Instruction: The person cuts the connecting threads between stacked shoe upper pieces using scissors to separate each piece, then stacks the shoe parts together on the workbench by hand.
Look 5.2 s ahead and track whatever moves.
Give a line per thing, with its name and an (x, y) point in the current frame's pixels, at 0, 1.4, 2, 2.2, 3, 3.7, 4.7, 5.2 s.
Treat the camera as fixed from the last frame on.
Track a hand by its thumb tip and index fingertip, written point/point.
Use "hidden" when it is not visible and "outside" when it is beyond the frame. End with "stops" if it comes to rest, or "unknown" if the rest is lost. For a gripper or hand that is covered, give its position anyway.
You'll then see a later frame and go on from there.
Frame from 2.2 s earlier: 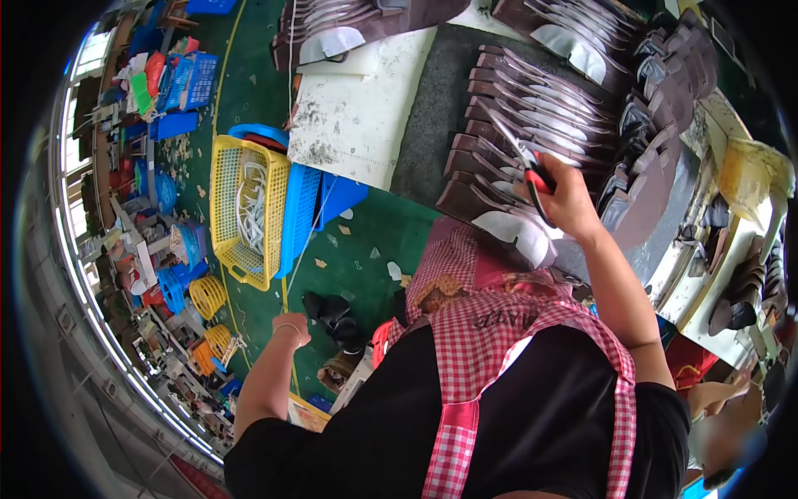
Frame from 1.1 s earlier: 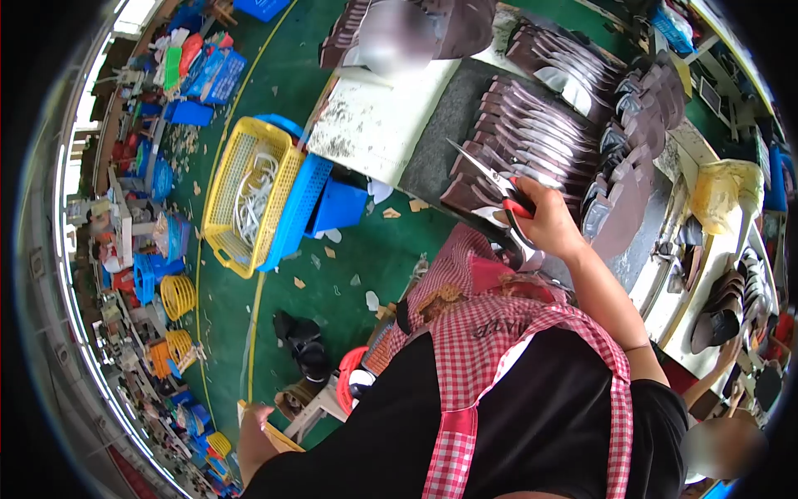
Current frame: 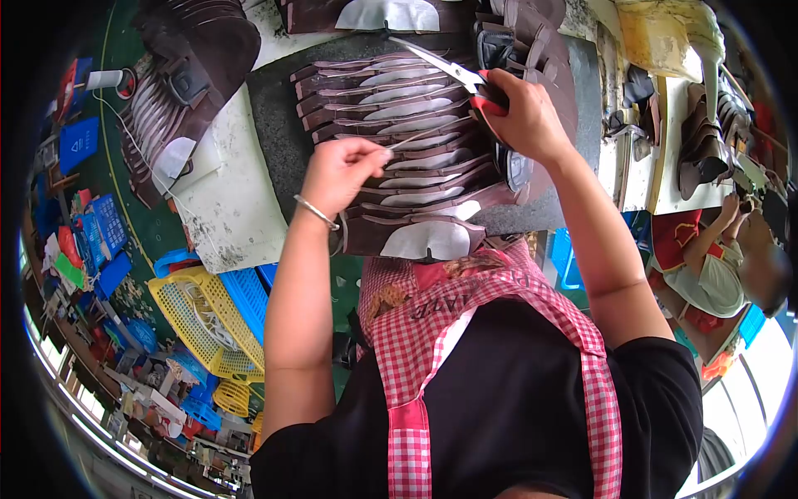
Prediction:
red-handled scissors: (469, 81) (401, 125) (454, 122) (448, 119) (407, 141) (454, 144) (414, 154) (471, 158)
white thread: (397, 146) (336, 136) (375, 168) (367, 160) (339, 152) (370, 182) (309, 221) (317, 213)
left hand: (386, 157)/(387, 154) (330, 143)/(328, 141) (364, 174)/(362, 175) (356, 166)/(349, 168) (336, 160)/(335, 160) (355, 187)/(349, 189) (394, 202)/(394, 203) (397, 210)/(396, 209)
right hand: (477, 109)/(484, 88) (413, 137)/(424, 109) (474, 139)/(475, 117) (471, 134)/(472, 115) (418, 147)/(429, 130) (479, 158)/(477, 136) (419, 197)/(426, 167) (458, 184)/(470, 161)

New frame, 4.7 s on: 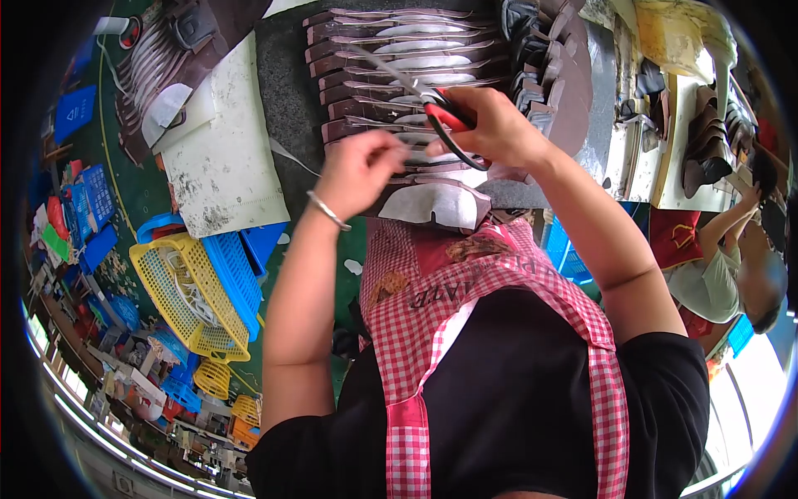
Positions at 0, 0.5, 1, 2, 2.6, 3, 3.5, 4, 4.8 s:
red-handled scissors: (431, 101) (490, 115) (478, 119) (468, 117) (468, 118) (423, 135) (414, 134) (351, 167) (481, 170)
white thread: (305, 167) (313, 161) (315, 149) (277, 140) (279, 138) (277, 142) (270, 149) (308, 203) (261, 145)
left hand: (403, 153)/(403, 155) (404, 164)/(403, 165) (420, 166)/(419, 165) (356, 147)/(352, 146) (359, 140)/(348, 145) (354, 145)/(349, 148) (343, 146)/(340, 150) (425, 251)/(428, 253) (207, 219)/(199, 213)
right hand: (434, 146)/(442, 118) (475, 139)/(487, 120) (463, 154)/(471, 142) (497, 134)/(496, 118) (487, 138)/(495, 118) (442, 141)/(446, 118) (434, 143)/(443, 122) (355, 221)/(366, 203) (459, 204)/(466, 191)

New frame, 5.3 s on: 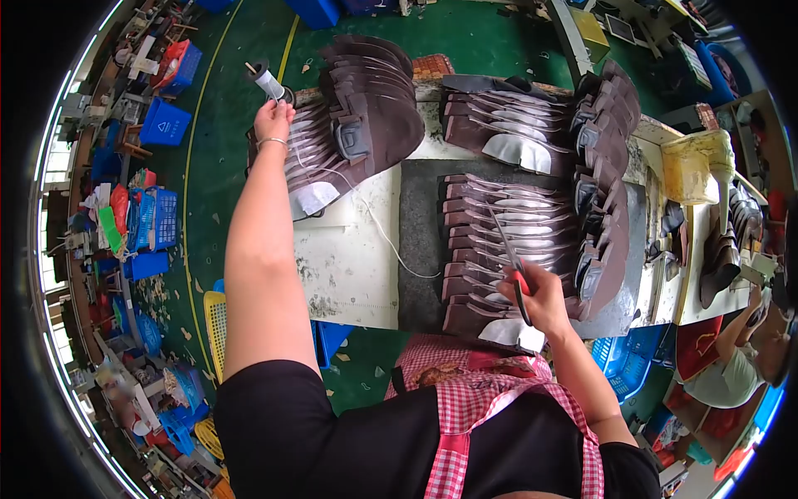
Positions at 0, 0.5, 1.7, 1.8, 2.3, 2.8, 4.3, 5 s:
red-handled scissors: (515, 267) (457, 278) (650, 354) (586, 383) (611, 381) (635, 365) (569, 339) (584, 278)
white thread: (380, 231) (421, 271) (424, 494) (424, 498) (558, 400) (525, 392) (516, 324) (522, 317)
left hand: (285, 103)/(276, 96) (472, 408)/(486, 403) (355, 486)/(361, 488) (336, 473)/(328, 476) (481, 440)/(480, 434) (463, 413)/(468, 407) (526, 343)/(525, 339) (531, 335)/(529, 337)
right hand: (501, 289)/(510, 271) (438, 299)/(446, 305) (639, 366)/(641, 354) (580, 395)/(579, 376) (598, 409)/(599, 399) (624, 396)/(624, 385) (570, 351)/(578, 340) (601, 278)/(598, 268)

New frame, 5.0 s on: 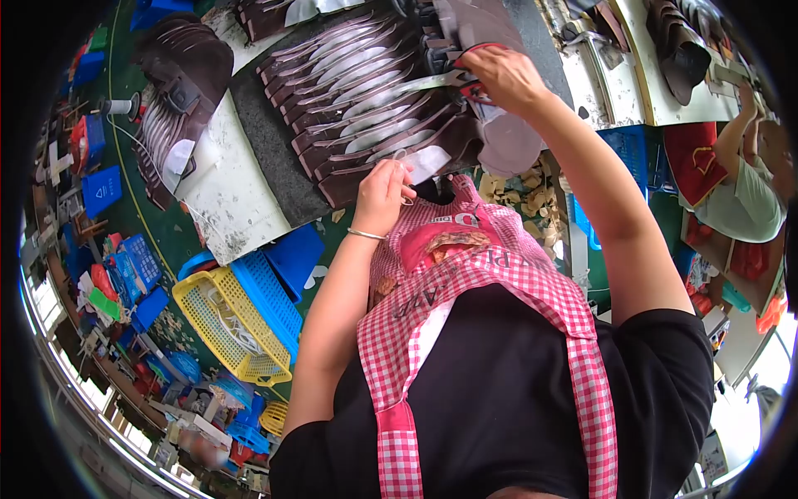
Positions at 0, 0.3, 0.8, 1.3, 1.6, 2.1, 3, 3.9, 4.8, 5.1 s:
red-handled scissors: (454, 79) (432, 114) (503, 94) (417, 149) (439, 104) (431, 99) (372, 137) (455, 103) (374, 153) (359, 153)
white thread: (399, 156) (389, 151) (353, 192) (388, 161) (415, 142) (392, 144) (333, 201) (360, 169) (338, 174) (334, 172)
left hand: (401, 168)/(407, 174) (395, 163)/(401, 176) (305, 210)/(313, 205) (361, 204)/(347, 154) (408, 148)/(400, 150) (373, 155)/(371, 158) (335, 167)/(326, 172) (340, 180)/(340, 183) (338, 180)/(329, 182) (331, 178)/(327, 179)
right hand: (479, 71)/(465, 60) (419, 148)/(421, 119) (495, 137)/(501, 125) (413, 173)/(409, 149) (430, 137)/(440, 125) (437, 114)/(443, 99) (387, 133)/(386, 117) (448, 132)/(454, 109) (395, 154)/(389, 130) (377, 147)/(375, 132)

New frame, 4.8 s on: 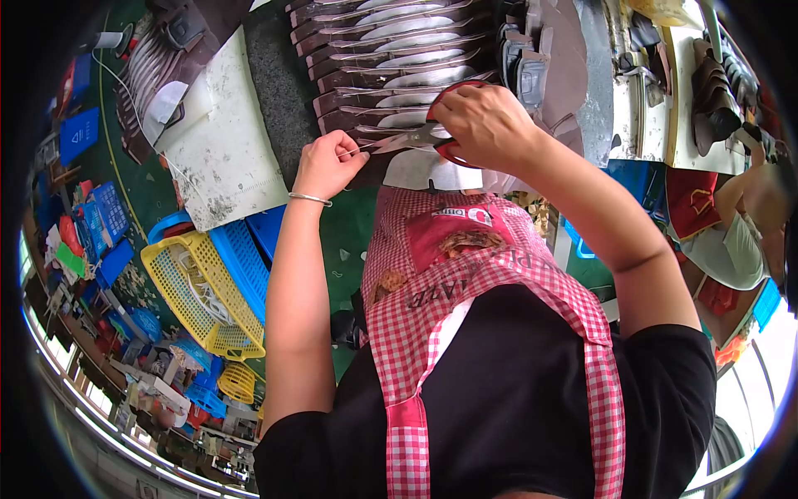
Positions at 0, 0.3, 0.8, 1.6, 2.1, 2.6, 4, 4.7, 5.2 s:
red-handled scissors: (424, 137) (402, 132) (611, 16) (709, 77) hidden (511, 62) outside (647, 118) (632, 88)
stack of brown shoe uppers: (436, 77) (436, 77) (453, 85) (497, 7) outside outside stops
stack of brown shoe uppers: (168, 60) (168, 60) (168, 60) (168, 60) (168, 60) (168, 60) (179, 42) (450, 98) (458, 102)
white thread: (364, 148) (359, 145) (332, 139) (334, 66) (309, 59) (337, 98) hidden hidden hidden
left hand: (364, 156)/(351, 156) (355, 152)/(349, 151) (329, 80)/(325, 83) outside outside (317, 32)/(312, 39) (321, 257)/(321, 256) (317, 204)/(324, 193) (292, 159)/(286, 165)
right hand: (447, 144)/(447, 115) (425, 130)/(427, 112) (577, 7)/(607, 20) (676, 80)/(671, 47) unknown

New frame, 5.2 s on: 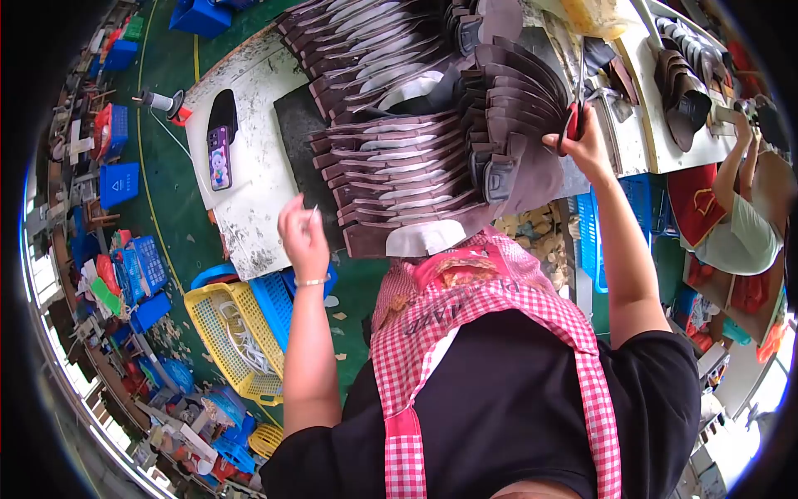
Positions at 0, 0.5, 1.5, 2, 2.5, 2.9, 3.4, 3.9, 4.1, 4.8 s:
red-handled scissors: (576, 110) (639, 123) (456, 93) (448, 91) (414, 110) (408, 111) (456, 99) (451, 99) (443, 103) (408, 125)
stack of brown shoe uppers: (443, 162) (496, 167) (453, 150) stops
white thread: hidden (353, 204) (373, 202) (356, 197) (346, 200) (348, 204) (424, 132) (397, 139) (385, 136) (361, 139)
left hand: (317, 213)/(312, 217) (376, 161)/(370, 157) (412, 136)/(410, 135) (370, 124)/(360, 130) (357, 132)/(354, 132) (354, 131)/(353, 133) (414, 141)/(414, 139) (382, 147)/(381, 148) (374, 141)/(364, 146) (362, 142)/(356, 142)
right hand: (548, 137)/(573, 110) (609, 147)/(609, 110) (452, 107)/(461, 93) (458, 107)/(465, 91) (432, 119)/(429, 94) (426, 117)/(427, 96) (445, 125)/(449, 108) (462, 112)/(463, 95) (461, 116)/(461, 98) (428, 119)/(426, 109)

